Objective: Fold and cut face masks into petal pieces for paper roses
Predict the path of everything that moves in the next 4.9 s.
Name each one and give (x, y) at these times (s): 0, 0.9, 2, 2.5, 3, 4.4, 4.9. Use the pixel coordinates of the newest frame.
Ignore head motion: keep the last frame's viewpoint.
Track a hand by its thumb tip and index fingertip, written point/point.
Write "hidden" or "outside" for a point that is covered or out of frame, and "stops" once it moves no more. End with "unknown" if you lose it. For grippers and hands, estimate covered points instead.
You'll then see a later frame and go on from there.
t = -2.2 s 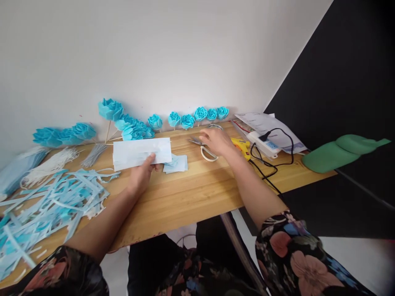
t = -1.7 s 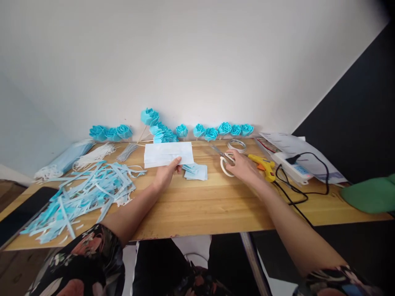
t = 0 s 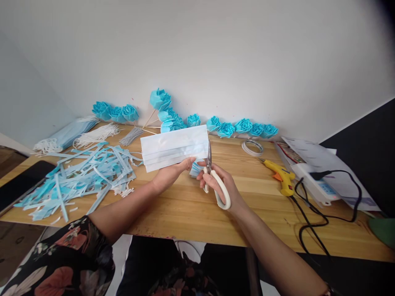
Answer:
right hand: (202, 174)/(198, 165) (202, 174)/(196, 167) (201, 173)/(197, 166) (203, 173)/(197, 166) (203, 167)/(199, 171) (205, 170)/(204, 181) (205, 169)/(202, 176)

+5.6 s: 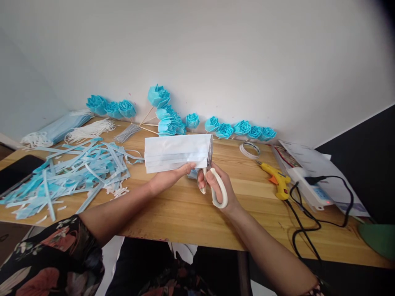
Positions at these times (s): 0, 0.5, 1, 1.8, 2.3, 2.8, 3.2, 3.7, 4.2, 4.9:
pleated pale blue face mask: (177, 153) (177, 153) (176, 153) (180, 157) (179, 156) (176, 147) (165, 139) (171, 135) (175, 145) (175, 145)
white-handled scissors: (212, 174) (212, 174) (211, 174) (216, 173) (214, 173) (212, 173) (203, 178) (210, 172) stops
right hand: (206, 171)/(201, 178) (206, 170)/(203, 181) (204, 170)/(203, 182) (209, 169)/(205, 175) (208, 168)/(207, 180) (205, 168)/(202, 177) (195, 177)/(189, 168) (206, 168)/(198, 163) (206, 167)/(198, 163) (210, 167)/(200, 164)

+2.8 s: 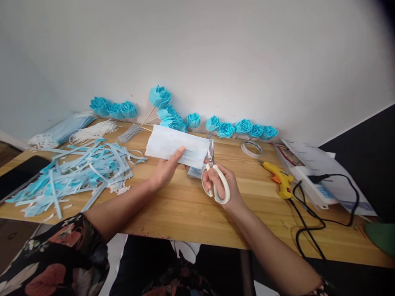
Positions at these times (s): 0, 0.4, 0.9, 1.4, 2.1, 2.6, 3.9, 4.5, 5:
pleated pale blue face mask: (177, 146) (166, 138) (172, 134) (177, 144) (176, 145) (180, 143) (170, 141) (170, 133) (174, 135)
white-handled scissors: (214, 172) (204, 177) (212, 171) (212, 170) (213, 170) (219, 167) (209, 172) stops
left hand: (183, 145)/(186, 150) (171, 135)/(174, 137) (177, 136)/(175, 147) (193, 154)/(189, 157) (196, 166)/(194, 167) (196, 169)/(195, 159) (186, 145)/(184, 136) (184, 142)/(181, 136) (188, 148)/(185, 142)
right hand: (206, 167)/(204, 176) (196, 175)/(191, 167) (207, 167)/(199, 162) (207, 166)/(199, 162) (212, 166)/(201, 163) (217, 162)/(206, 159) (202, 169)/(195, 166) (194, 172)/(189, 166) (197, 172)/(192, 166)

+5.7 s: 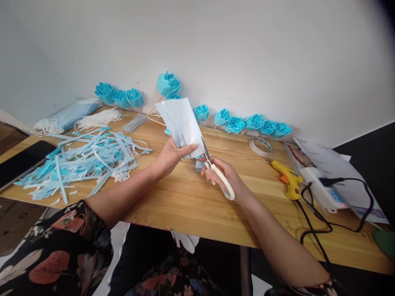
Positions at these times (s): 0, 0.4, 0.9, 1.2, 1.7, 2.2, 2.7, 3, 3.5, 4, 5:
pleated pale blue face mask: (181, 127) (182, 128) (183, 129) (183, 129) (182, 128) (181, 129) (183, 129) (186, 132) (186, 133) (185, 133) (190, 139)
right hand: (203, 170)/(198, 162) (203, 169)/(198, 162) (203, 168)/(198, 162) (203, 168)/(198, 161) (203, 168)/(199, 161) (202, 169)/(198, 161) (204, 168)/(213, 143) stops

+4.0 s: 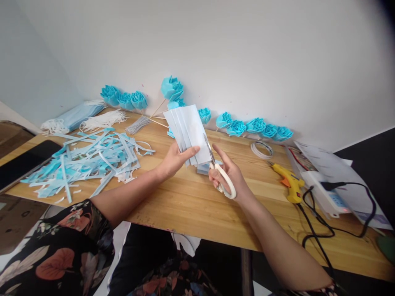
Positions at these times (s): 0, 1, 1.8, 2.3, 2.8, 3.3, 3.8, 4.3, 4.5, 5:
pleated pale blue face mask: (188, 135) (192, 141) (194, 145) (196, 149) (195, 148) (197, 152) (198, 155) (198, 154) (198, 155) (199, 158)
left hand: (200, 147)/(200, 142) (204, 153)/(202, 145) (203, 151)/(201, 142) (205, 155)/(204, 146) (204, 153)/(203, 145) (202, 152)/(200, 145) (203, 155)/(203, 148) (205, 155)/(203, 146) (203, 149)/(202, 144) (205, 152)/(204, 154)

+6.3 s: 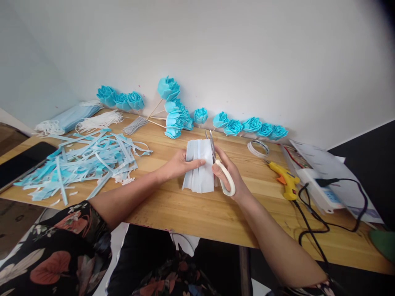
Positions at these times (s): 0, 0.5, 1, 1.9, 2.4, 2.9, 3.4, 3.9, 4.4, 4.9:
pleated pale blue face mask: (199, 165) (199, 167) (191, 156) (187, 158) (192, 170) (192, 170) (192, 170) (203, 161) (205, 159) (211, 154)
white-handled scissors: (218, 164) (218, 164) (233, 160) (240, 160) (240, 160) (240, 160) (240, 160) (240, 160) (240, 160) hidden
thin pale blue mask edge strip: hidden hidden (220, 167) (229, 159) (231, 154) (184, 149) (80, 197) stops
left hand: (206, 161)/(203, 162) (206, 162)/(204, 162) (198, 146)/(196, 148) (193, 145)/(191, 147) (194, 140)/(190, 123) (190, 144)/(192, 150) (114, 154)/(121, 138) (182, 160)/(186, 159) (212, 151)/(208, 150) (200, 136)/(196, 146)
right hand: (211, 163)/(209, 144) (208, 165)/(212, 144) (235, 162)/(232, 154) (232, 153)/(229, 154) (225, 152)/(222, 158) (208, 168)/(205, 171) (204, 171)/(201, 167) (205, 165)/(197, 159) (220, 161)/(222, 136) (232, 150)/(231, 158)

